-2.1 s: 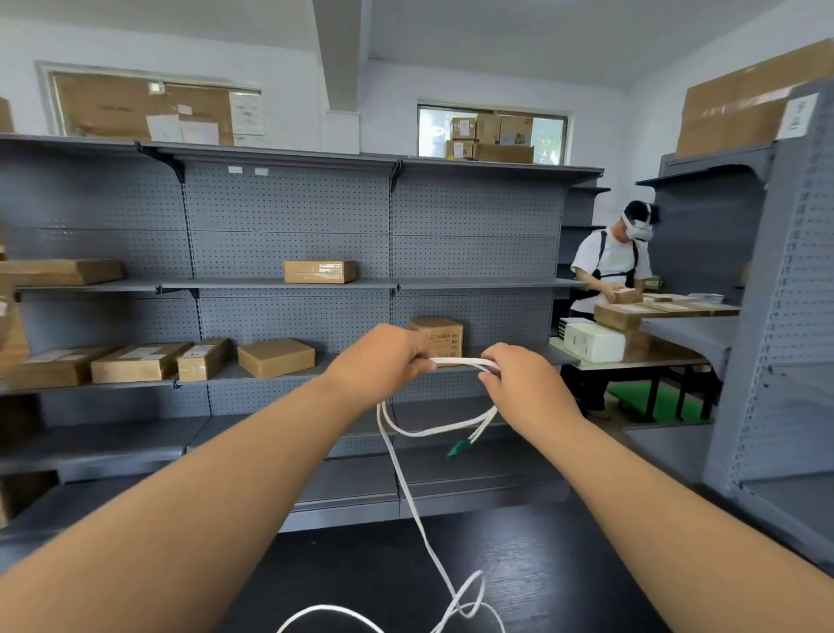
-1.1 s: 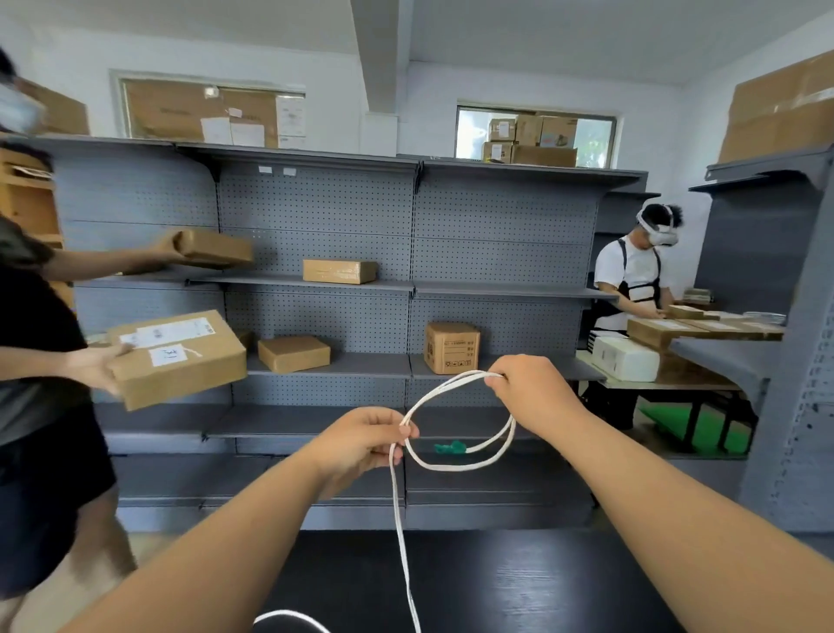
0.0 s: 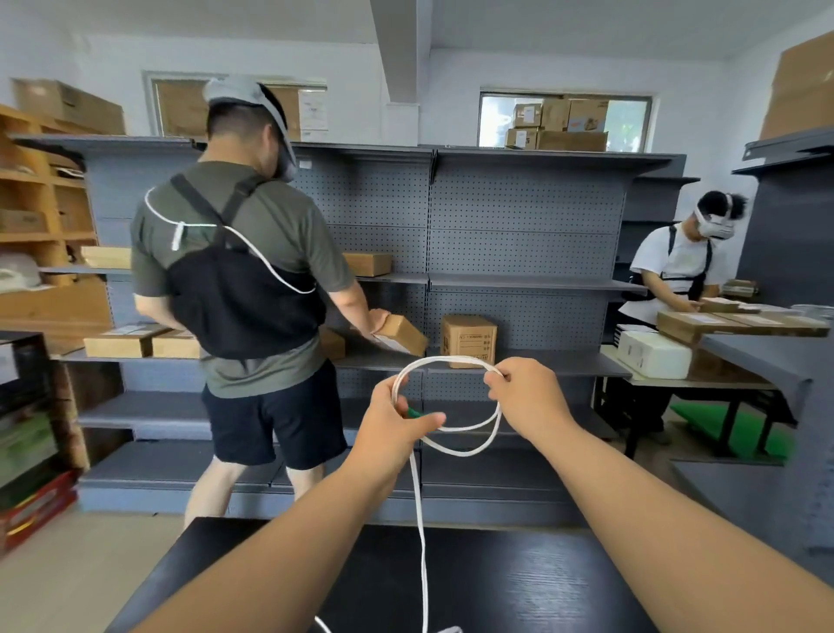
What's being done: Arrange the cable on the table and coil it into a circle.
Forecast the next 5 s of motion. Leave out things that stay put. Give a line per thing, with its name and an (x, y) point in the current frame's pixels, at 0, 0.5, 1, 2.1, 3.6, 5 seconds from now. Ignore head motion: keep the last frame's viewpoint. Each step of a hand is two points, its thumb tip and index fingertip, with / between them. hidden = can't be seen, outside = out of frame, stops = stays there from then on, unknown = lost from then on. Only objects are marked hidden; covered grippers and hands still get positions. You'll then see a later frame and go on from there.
white cable with green connector: (447, 407) (444, 400) (442, 400) (441, 402) (437, 386) (431, 424)
left hand: (443, 412)/(416, 378) (406, 387)/(412, 381) (386, 362)/(412, 367) (414, 402)/(416, 386) (400, 362)/(411, 369) (434, 373)/(433, 386)
right hand: (492, 368)/(485, 385) (490, 365)/(479, 378) (481, 386)/(473, 400) (479, 367)/(473, 376) (469, 394)/(462, 395) (443, 370)/(446, 368)

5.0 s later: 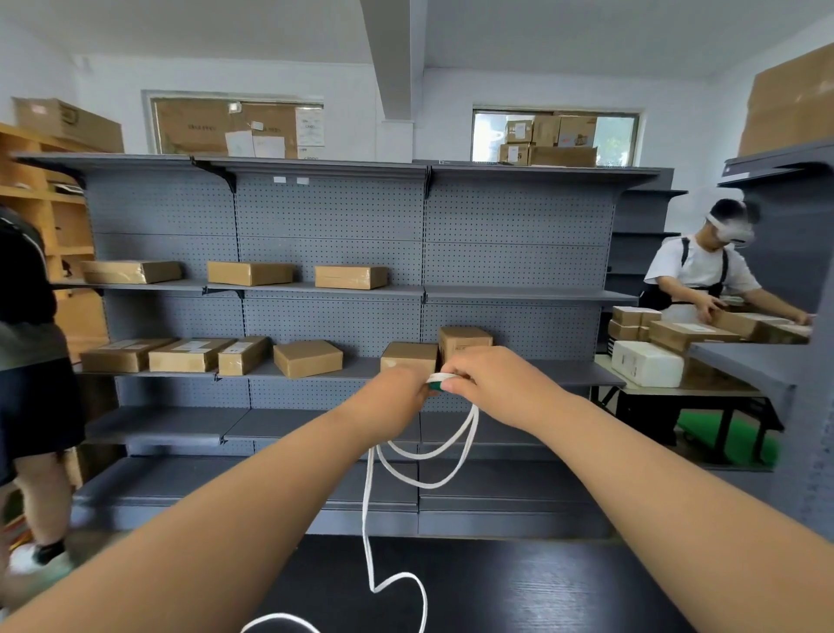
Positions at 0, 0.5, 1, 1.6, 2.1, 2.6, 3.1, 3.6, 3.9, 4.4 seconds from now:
white cable with green connector: (427, 431) (440, 411) (430, 401) (432, 420) (443, 402) (444, 403) (453, 412) (452, 398) (454, 399) (448, 425)
left hand: (430, 382)/(429, 394) (417, 386)/(424, 396) (398, 349)/(414, 363) (430, 369)/(429, 381) (419, 374)/(427, 388) (423, 358)/(432, 368) (440, 366)/(446, 373) (428, 362)/(441, 369) (434, 360)/(446, 370) (446, 380)/(457, 382)
right hand: (439, 378)/(441, 376) (473, 355)/(471, 370) (468, 376)/(460, 387) (438, 383)/(445, 387) (472, 366)/(482, 382) (468, 366)/(473, 378) (471, 359)/(478, 369) (494, 358)/(491, 372) (491, 361)/(492, 368) (465, 378)/(474, 375)

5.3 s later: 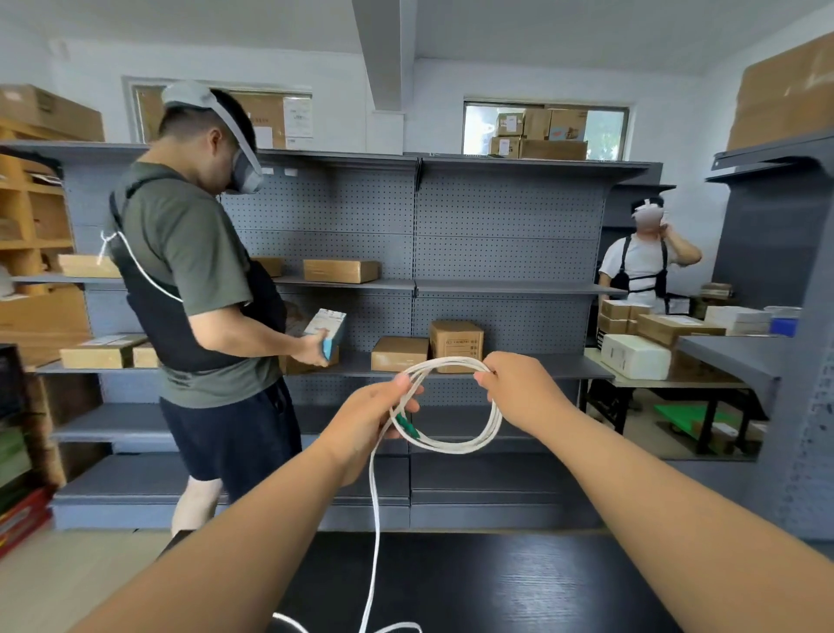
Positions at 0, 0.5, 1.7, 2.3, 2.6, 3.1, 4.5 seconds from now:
white cable with green connector: (447, 406) (448, 403) (460, 383) (442, 377) (429, 384) (430, 420) (438, 426)
left hand: (401, 368)/(428, 396) (408, 370)/(415, 378) (406, 372)/(420, 406) (396, 369)/(408, 379) (392, 363)/(396, 368) (422, 378)/(416, 372) (425, 379)/(419, 380)
right hand: (475, 368)/(482, 384) (477, 358)/(484, 371) (504, 355)/(502, 371) (479, 365)/(478, 382) (456, 380)/(451, 379) (432, 378)/(431, 367) (441, 389)/(452, 380)

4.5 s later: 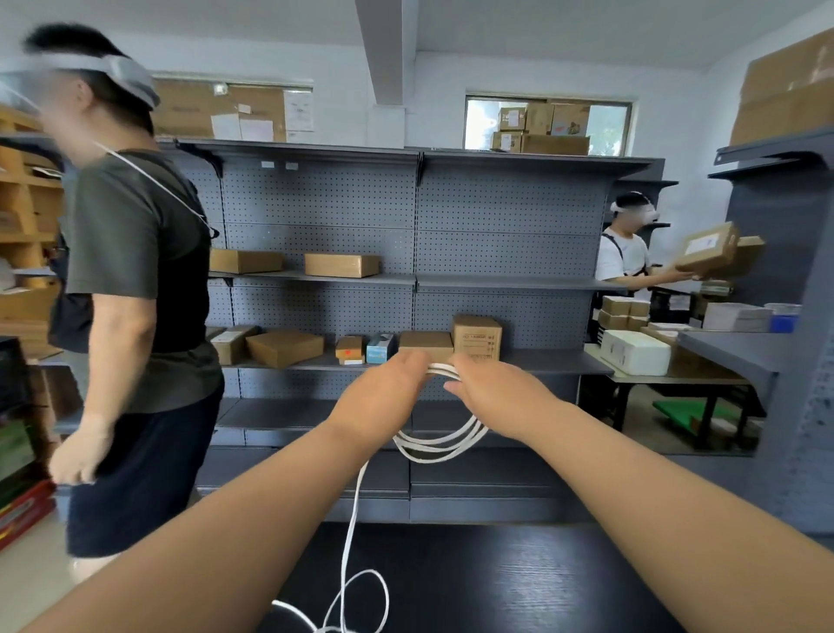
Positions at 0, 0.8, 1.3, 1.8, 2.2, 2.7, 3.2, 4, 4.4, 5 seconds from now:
white cable with green connector: (439, 416) (447, 408) (458, 382) (458, 380) (445, 376) (437, 408) (449, 391) (440, 403) (445, 394) (450, 416)
left hand: (427, 370)/(421, 371) (428, 389)/(421, 393) (434, 359)/(441, 361) (433, 348)/(443, 350) (422, 329)/(416, 337) (432, 356)/(430, 343) (428, 380)/(429, 383) (440, 359)/(437, 363) (423, 384)/(422, 384) (435, 363)/(435, 382)
right hand: (443, 380)/(454, 372) (470, 365)/(477, 376) (497, 353)/(493, 354) (494, 337)/(490, 350) (462, 342)/(468, 341) (444, 360)/(455, 364) (476, 342)/(479, 350) (447, 358)/(462, 358) (472, 347)/(480, 361) (463, 366)/(463, 353)

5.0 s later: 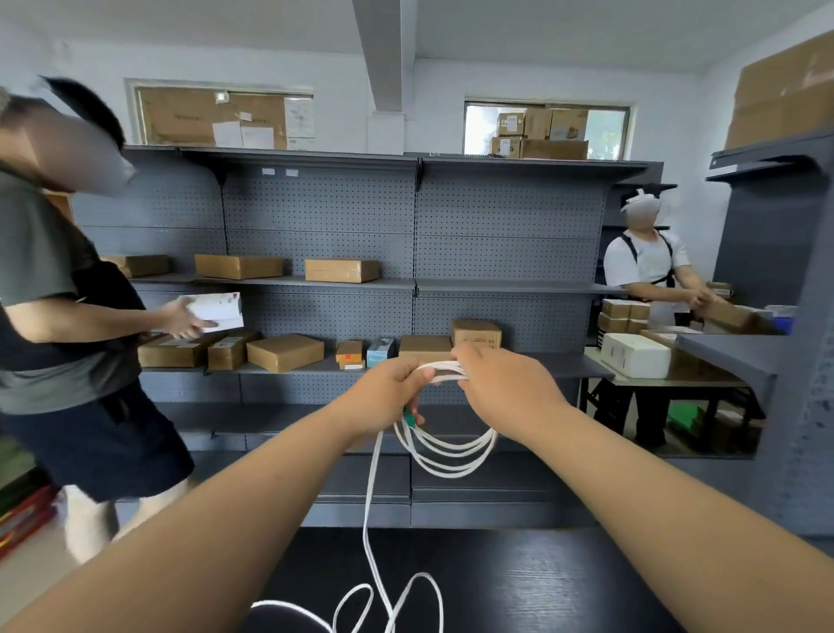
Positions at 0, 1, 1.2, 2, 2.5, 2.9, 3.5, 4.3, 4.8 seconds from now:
white cable with green connector: (446, 420) (442, 392) (445, 401) (447, 406) (456, 391) (420, 397) (406, 436) (393, 334) (370, 341)
left hand: (431, 368)/(431, 386) (415, 371)/(423, 379) (426, 369)/(425, 380) (438, 362)/(421, 383) (398, 371)/(398, 404) (339, 315)/(310, 346) (300, 375)/(307, 406) (353, 318)/(351, 320) (323, 305)/(330, 322)
right hand: (458, 370)/(458, 357) (472, 363)/(473, 372) (456, 372)/(463, 346) (477, 360)/(475, 361) (505, 350)/(496, 345) (487, 371)/(471, 354) (521, 390)/(504, 376) (452, 324)/(453, 341) (403, 345)/(402, 357)

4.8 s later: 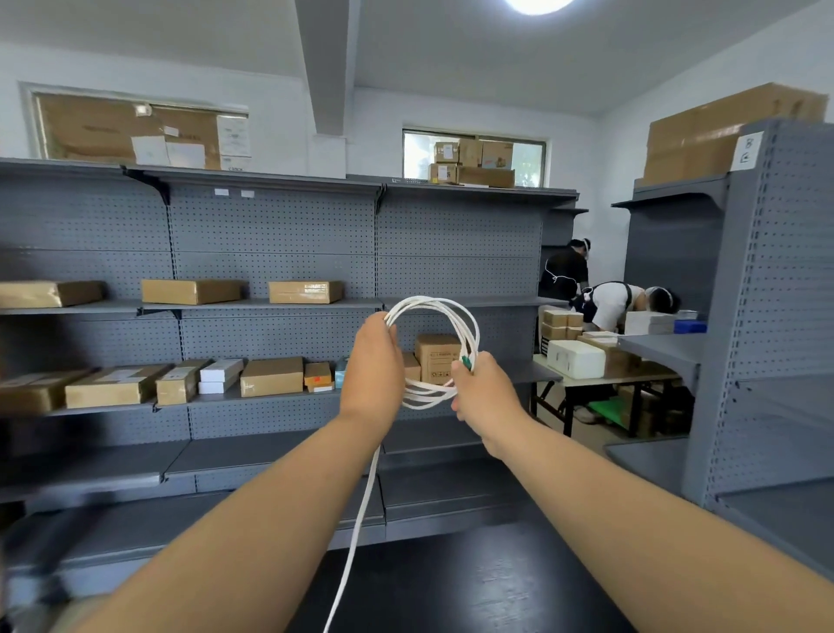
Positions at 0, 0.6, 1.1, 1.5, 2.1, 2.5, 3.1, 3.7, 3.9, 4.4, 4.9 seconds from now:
white cable with green connector: (430, 352) (425, 399) (437, 395) (443, 390) (454, 416) (447, 400) (460, 385) (453, 380) (451, 381) (451, 418) (454, 411)
left hand: (387, 323)/(395, 338) (400, 361)/(412, 354) (421, 364)/(412, 358) (417, 364)/(409, 368) (410, 356)/(414, 374) (425, 370)/(436, 391) (431, 368)/(430, 376) (429, 367)/(427, 364) (414, 359)/(422, 370) (428, 373)/(442, 366) (443, 390)/(436, 390)
right hand: (458, 355)/(456, 366) (444, 364)/(447, 357) (473, 364)/(471, 369) (475, 372)/(478, 384) (496, 388)/(474, 371) (486, 361)/(493, 372) (499, 360)/(496, 370) (490, 369)/(481, 376) (484, 371)/(477, 378) (466, 378)/(462, 366) (479, 371)/(483, 377)

